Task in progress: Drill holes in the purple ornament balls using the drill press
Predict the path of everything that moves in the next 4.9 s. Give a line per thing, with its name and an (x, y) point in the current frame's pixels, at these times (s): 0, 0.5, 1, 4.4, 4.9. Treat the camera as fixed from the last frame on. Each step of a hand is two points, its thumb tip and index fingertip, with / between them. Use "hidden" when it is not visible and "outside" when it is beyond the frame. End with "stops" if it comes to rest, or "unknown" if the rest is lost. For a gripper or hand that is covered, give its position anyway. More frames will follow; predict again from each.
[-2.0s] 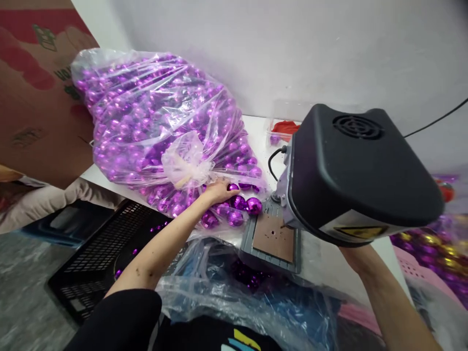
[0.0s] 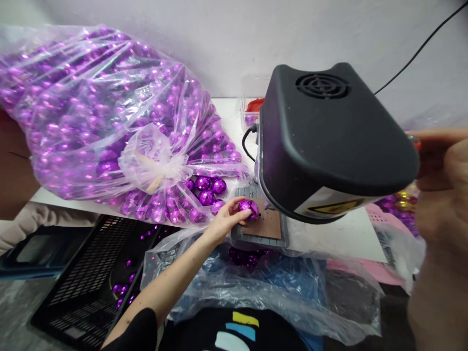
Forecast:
purple ornament ball: (249, 209) (263, 214) (264, 213) (250, 263) hidden
left hand: (251, 211)/(249, 202) (268, 222)/(264, 207) (269, 220)/(266, 205) (254, 262)/(262, 235) (220, 215)/(226, 198)

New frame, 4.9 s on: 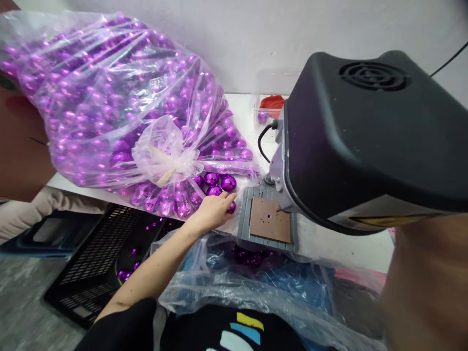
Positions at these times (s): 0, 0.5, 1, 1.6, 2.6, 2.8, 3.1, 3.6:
purple ornament ball: (230, 207) (247, 207) (252, 211) (258, 208) (273, 213) stops
red drill press lever handle: hidden hidden hidden outside outside outside (454, 211) (424, 266)
left hand: (228, 212)/(234, 196) (253, 216)/(250, 196) (255, 217)/(256, 207) (262, 214)/(261, 197) (281, 224)/(279, 205) stops

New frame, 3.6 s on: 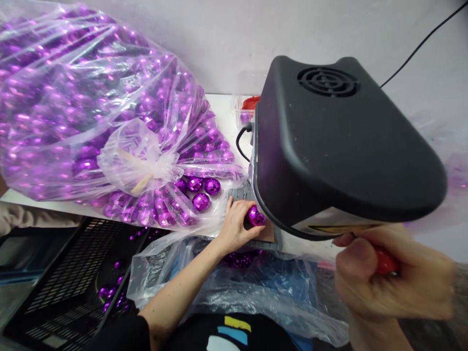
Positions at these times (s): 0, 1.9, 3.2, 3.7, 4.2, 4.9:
purple ornament ball: (212, 186) (212, 186) (224, 202) (236, 214) (251, 214) (256, 216)
red drill press lever handle: (383, 261) hidden (426, 149) (426, 147) (425, 147) (430, 151)
left hand: (265, 228)/(260, 207) (265, 227)/(260, 208) (223, 195)/(227, 187) (242, 216)/(240, 209) (259, 222)/(254, 206) (264, 228)/(260, 207)

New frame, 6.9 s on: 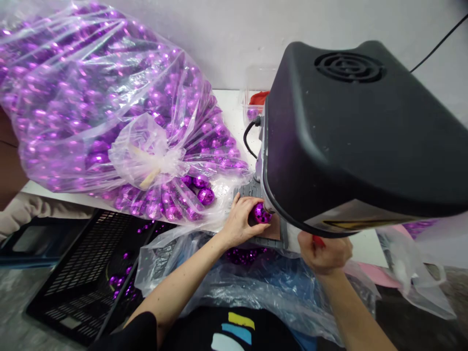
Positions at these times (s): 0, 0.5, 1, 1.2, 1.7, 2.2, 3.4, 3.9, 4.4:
purple ornament ball: (262, 213) (260, 218) (240, 262) hidden hidden hidden hidden hidden hidden
purple ornament ball: (206, 197) (206, 197) (206, 197) (207, 197) (236, 214) (247, 211) (261, 215) stops
red drill press lever handle: (317, 241) hidden hidden hidden hidden (449, 147) (455, 145) hidden hidden
left hand: (270, 228)/(265, 205) (266, 230)/(263, 208) (238, 247)/(247, 228) (213, 200)/(211, 192) (229, 208)/(238, 201) (250, 214)/(251, 201) (270, 227)/(265, 204) (272, 226)/(267, 206) (273, 225)/(269, 208)
right hand: (304, 228)/(303, 234) (389, 132)/(382, 141) (377, 138)/(377, 137) (379, 135)/(378, 139) (392, 131)/(380, 143) (388, 126)/(381, 143) (389, 129)/(376, 139) unknown

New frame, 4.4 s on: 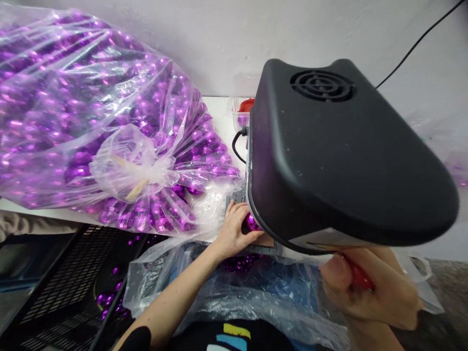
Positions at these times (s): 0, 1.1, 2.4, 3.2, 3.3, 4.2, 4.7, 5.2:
purple ornament ball: (195, 188) (195, 188) (210, 203) (234, 223) (238, 223) (257, 224) (254, 221) (252, 222)
red drill press lever handle: hidden (387, 265) (418, 151) (421, 155) (423, 154) (424, 154) (425, 154) (365, 272)
left hand: (266, 232)/(262, 214) (264, 231)/(259, 211) (218, 206)/(214, 193) (239, 225)/(238, 210) (244, 228)/(243, 211) (261, 233)/(263, 212) stops

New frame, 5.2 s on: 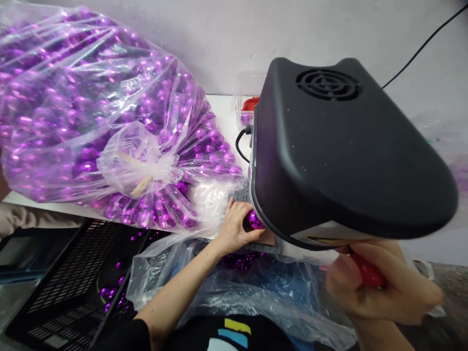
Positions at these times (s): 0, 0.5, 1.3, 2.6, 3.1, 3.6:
red drill press lever handle: (367, 271) (348, 271) (389, 264) (418, 161) (414, 161) (419, 160)
handful of purple ornament balls: hidden hidden hidden (208, 144) (213, 169) (220, 203)
left hand: (265, 231)/(262, 212) (265, 231)/(263, 210) (266, 229)/(262, 209) (214, 142)/(208, 129) unknown
right hand: (334, 249)/(333, 246) (319, 251)/(319, 245) (342, 231)/(337, 223) (360, 148)/(361, 150) stops

